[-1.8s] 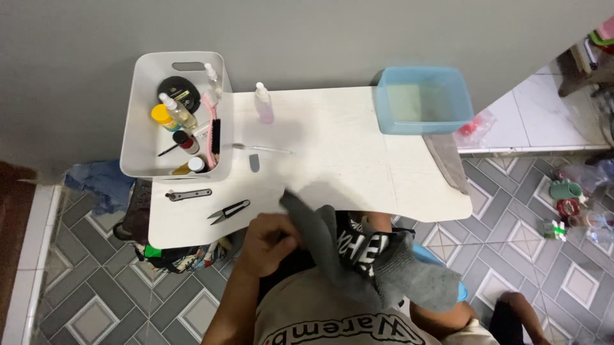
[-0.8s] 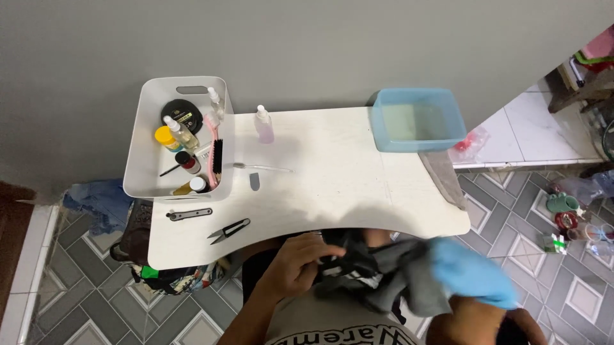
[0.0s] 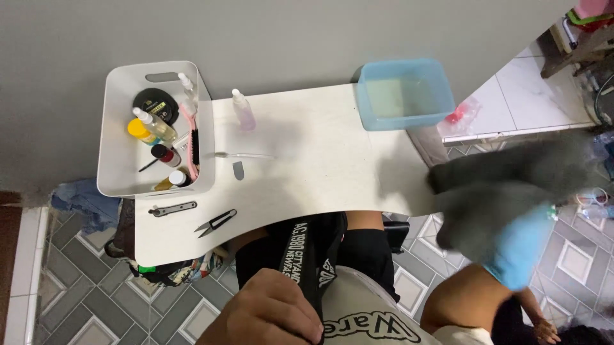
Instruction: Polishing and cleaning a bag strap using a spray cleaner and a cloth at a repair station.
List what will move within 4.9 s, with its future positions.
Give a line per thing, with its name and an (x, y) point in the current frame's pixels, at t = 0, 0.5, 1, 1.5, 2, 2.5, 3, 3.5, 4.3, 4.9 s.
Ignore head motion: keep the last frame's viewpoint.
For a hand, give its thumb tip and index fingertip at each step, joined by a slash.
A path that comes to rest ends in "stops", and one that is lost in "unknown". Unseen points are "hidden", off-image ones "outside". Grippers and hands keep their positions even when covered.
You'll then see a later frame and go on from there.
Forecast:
dark gray cloth: (504, 192) (402, 184) stops
black bag with lettered strap: (309, 257) (303, 239) (270, 223) (252, 248) (261, 250) (266, 262) (325, 189) (334, 229) (340, 238) (344, 233)
left hand: outside (281, 220)/(267, 219) (254, 227)/(269, 212) (157, 271)/(215, 300) (172, 276)/(216, 264) outside outside/(29, 190) (149, 172)/(114, 114) (200, 87)/(208, 85) (214, 116)/(229, 101)
right hand: (478, 200)/(496, 152) (335, 196)/(331, 166) (293, 224)/(286, 228) (314, 216)/(304, 205) (301, 242)/(290, 232) (348, 260)/(341, 249) (446, 154)/(447, 144) (424, 180)/(413, 158) (418, 212)/(399, 196) (423, 173)/(408, 159)

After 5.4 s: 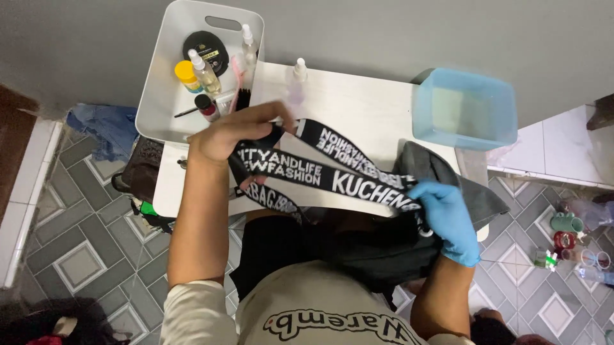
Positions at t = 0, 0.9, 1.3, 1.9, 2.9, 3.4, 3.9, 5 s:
black bag with lettered strap: (365, 225) (361, 248) (384, 253) (368, 225) (364, 241) (380, 240) (352, 253) (296, 223)
left hand: (265, 131)/(287, 129) (234, 232)/(241, 223) (101, 340)/(110, 308) (219, 195)/(237, 156) (335, 240)/(347, 202) (364, 260)/(372, 241) (280, 338)/(328, 302) (304, 184)/(306, 172)
right hand: (422, 192)/(412, 194) (450, 260)/(444, 259) (524, 316)/(521, 315) (457, 148)/(446, 136) (536, 226)/(575, 154) unknown

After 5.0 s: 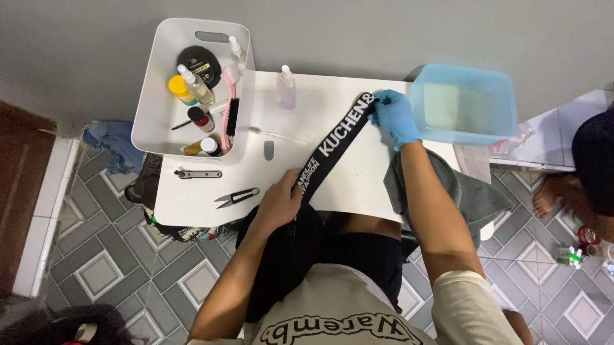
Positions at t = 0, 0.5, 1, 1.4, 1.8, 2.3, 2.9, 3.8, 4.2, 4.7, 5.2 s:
black bag with lettered strap: (293, 225) (292, 218) (288, 229) (284, 232) (291, 230) (285, 236) (264, 227) (260, 233) (259, 232) (259, 233) (258, 227)
clear toothbrush: (277, 135) (277, 135) (277, 135) (296, 129) (330, 135) (340, 131) (334, 108) (339, 97) (343, 122) (310, 119) (310, 119)
small spray bottle of pink cleaner: (286, 88) (286, 88) (286, 88) (286, 88) (286, 88) (286, 88) (286, 88) (286, 88) (286, 88) (286, 88) (336, 142)
left hand: (297, 187)/(300, 175) (296, 185)/(297, 172) (293, 182)/(293, 174) (295, 184)/(298, 177) (298, 185)/(300, 174) (310, 184)/(315, 177) (305, 192)/(315, 180) (302, 196)/(314, 184) stops
right hand: (377, 105)/(374, 97) (363, 125)/(355, 111) (298, 142)/(292, 130) (317, 143)/(312, 134) (344, 148)/(337, 137) (348, 143)/(342, 130) (347, 120)/(335, 112) (363, 117)/(356, 104) (363, 141)/(366, 124) (278, 103)/(299, 66) (343, 134)/(331, 103)

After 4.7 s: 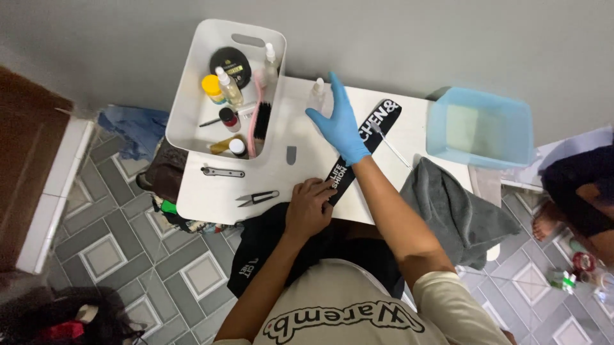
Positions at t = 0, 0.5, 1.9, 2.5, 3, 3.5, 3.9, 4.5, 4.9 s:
small spray bottle of pink cleaner: (316, 99) (368, 154) (360, 189) (377, 160) (348, 195) (367, 180) (389, 145) (353, 130) (305, 112)
left hand: (325, 202)/(336, 193) (322, 201)/(333, 192) (323, 204)/(335, 194) (320, 202)/(325, 189) (321, 201)/(324, 182) (321, 202)/(324, 184) (321, 201)/(324, 182) (322, 199)/(326, 182) (322, 194)/(326, 177)
right hand: (309, 109)/(332, 75) (376, 147)/(366, 116) (357, 192)/(353, 166) (373, 163)/(373, 140) (344, 196)/(339, 176) (360, 183)/(359, 164) (383, 148)/(386, 128) (348, 123)/(351, 100) (298, 108)/(296, 91)

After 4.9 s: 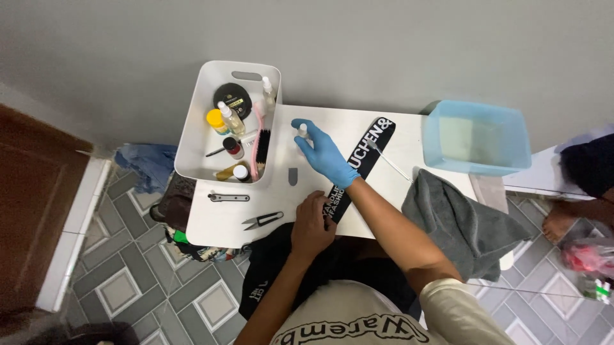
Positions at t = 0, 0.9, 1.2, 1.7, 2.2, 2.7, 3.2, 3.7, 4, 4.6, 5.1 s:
clear toothbrush: (390, 162) (385, 156) (381, 161) (368, 172) (369, 177) (350, 208) (363, 192) (366, 193) (368, 181) (360, 204) (360, 204)
right hand: (297, 137)/(294, 122) (382, 165)/(388, 150) (387, 164)/(386, 161) (374, 180)/(372, 176) (369, 193)/(367, 191) (362, 205)/(361, 203) (370, 202)/(370, 203) (374, 211)/(371, 210) (370, 197)/(370, 197) (370, 165)/(370, 155) (386, 117)/(392, 109)

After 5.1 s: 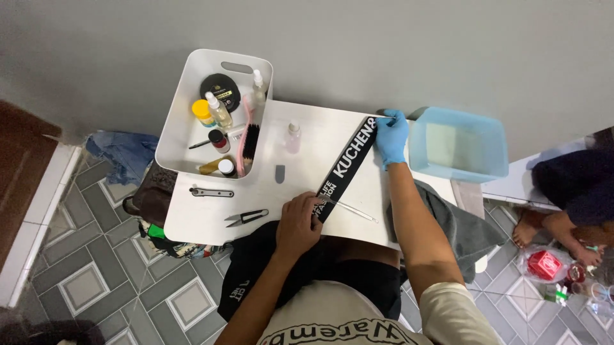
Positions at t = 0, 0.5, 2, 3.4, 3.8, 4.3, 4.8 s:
clear toothbrush: (349, 207) (349, 207) (372, 153) (343, 202) (353, 183) (335, 208) (344, 195)
right hand: (376, 121)/(382, 113) (364, 155)/(368, 139) (370, 165)/(368, 165) (361, 194)/(356, 191) (349, 198)/(347, 196) (345, 204)/(342, 201) (349, 203)/(346, 201)

